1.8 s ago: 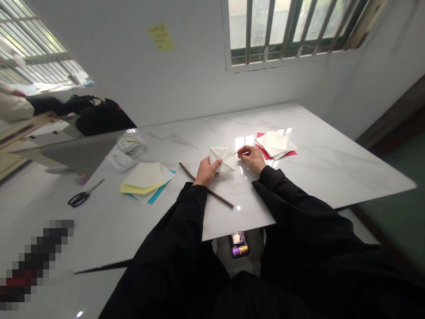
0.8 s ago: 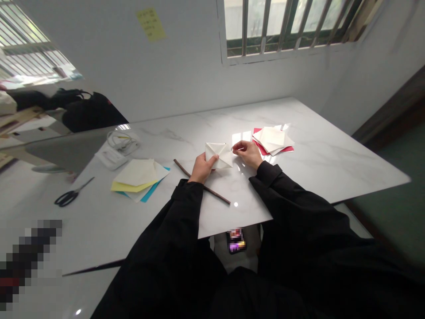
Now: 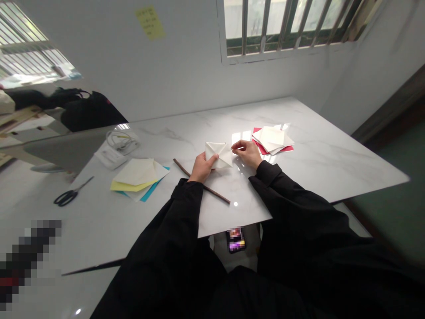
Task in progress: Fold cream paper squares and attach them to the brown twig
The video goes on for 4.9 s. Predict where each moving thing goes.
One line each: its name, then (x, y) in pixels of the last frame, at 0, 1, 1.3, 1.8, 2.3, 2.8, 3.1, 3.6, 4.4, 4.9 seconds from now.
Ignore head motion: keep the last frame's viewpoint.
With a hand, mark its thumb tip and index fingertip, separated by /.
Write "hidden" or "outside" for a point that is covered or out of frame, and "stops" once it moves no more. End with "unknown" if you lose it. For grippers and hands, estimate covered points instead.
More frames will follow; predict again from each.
right hand: (234, 151)/(232, 149) (229, 149)/(232, 145) (230, 146)/(232, 141) (230, 148)/(231, 146) (230, 149)/(230, 147) (228, 146)/(231, 147) (226, 152)/(227, 153) (225, 153)/(226, 154) stops

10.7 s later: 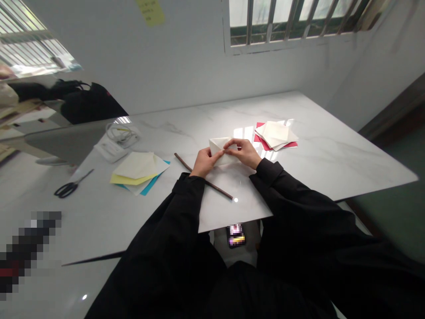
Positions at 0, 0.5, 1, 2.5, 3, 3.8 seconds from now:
left hand: (226, 151)/(224, 151) (227, 151)/(224, 150) (227, 152)/(223, 151) (222, 149)/(220, 148) (218, 148)/(216, 144) (222, 150)/(219, 147)
right hand: (223, 151)/(224, 149) (223, 151)/(224, 150) (222, 151)/(225, 150) (225, 147)/(231, 131) (227, 142)/(230, 141) (222, 154)/(222, 151)

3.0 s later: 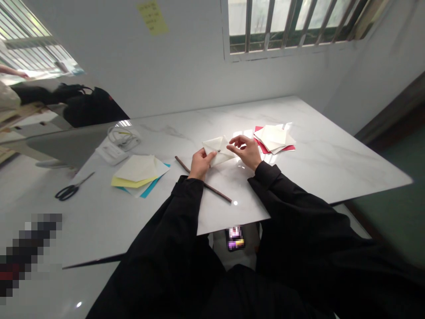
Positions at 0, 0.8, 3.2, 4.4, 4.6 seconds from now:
left hand: (218, 151)/(216, 148) (221, 153)/(219, 150) (209, 145)/(202, 145) (216, 152)/(209, 140) (213, 154)/(209, 140)
right hand: (227, 146)/(230, 145) (222, 157)/(222, 154) (256, 272)/(243, 260) (223, 147)/(223, 142) (224, 147)/(223, 143)

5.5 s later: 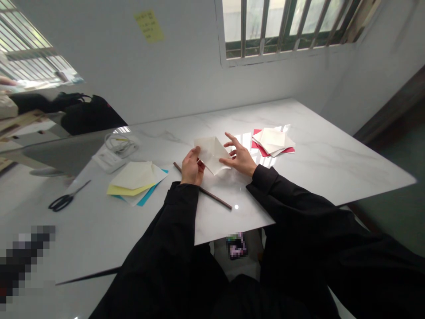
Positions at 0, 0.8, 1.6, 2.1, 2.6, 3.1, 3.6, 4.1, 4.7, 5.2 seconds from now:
folded cream paper square: (212, 154) (221, 148) (217, 150) (211, 149) (213, 152) (213, 151) (118, 141) (134, 174) stops
left hand: (201, 145)/(200, 148) (207, 153)/(202, 150) (203, 149)/(199, 149) (199, 145)/(198, 153) (194, 143)/(195, 154) (204, 147)/(207, 148) (123, 154)/(99, 138) (154, 180)/(152, 172) (148, 176)/(147, 170) (195, 178)/(200, 175)
right hand: (220, 160)/(224, 133) (230, 138)/(228, 143) (225, 151)/(226, 147) (222, 152)/(222, 153) (226, 143)/(229, 149) (226, 144)/(230, 150) (229, 139)/(226, 149) (227, 139)/(222, 151) (258, 138)/(261, 131) (260, 141)/(260, 135)

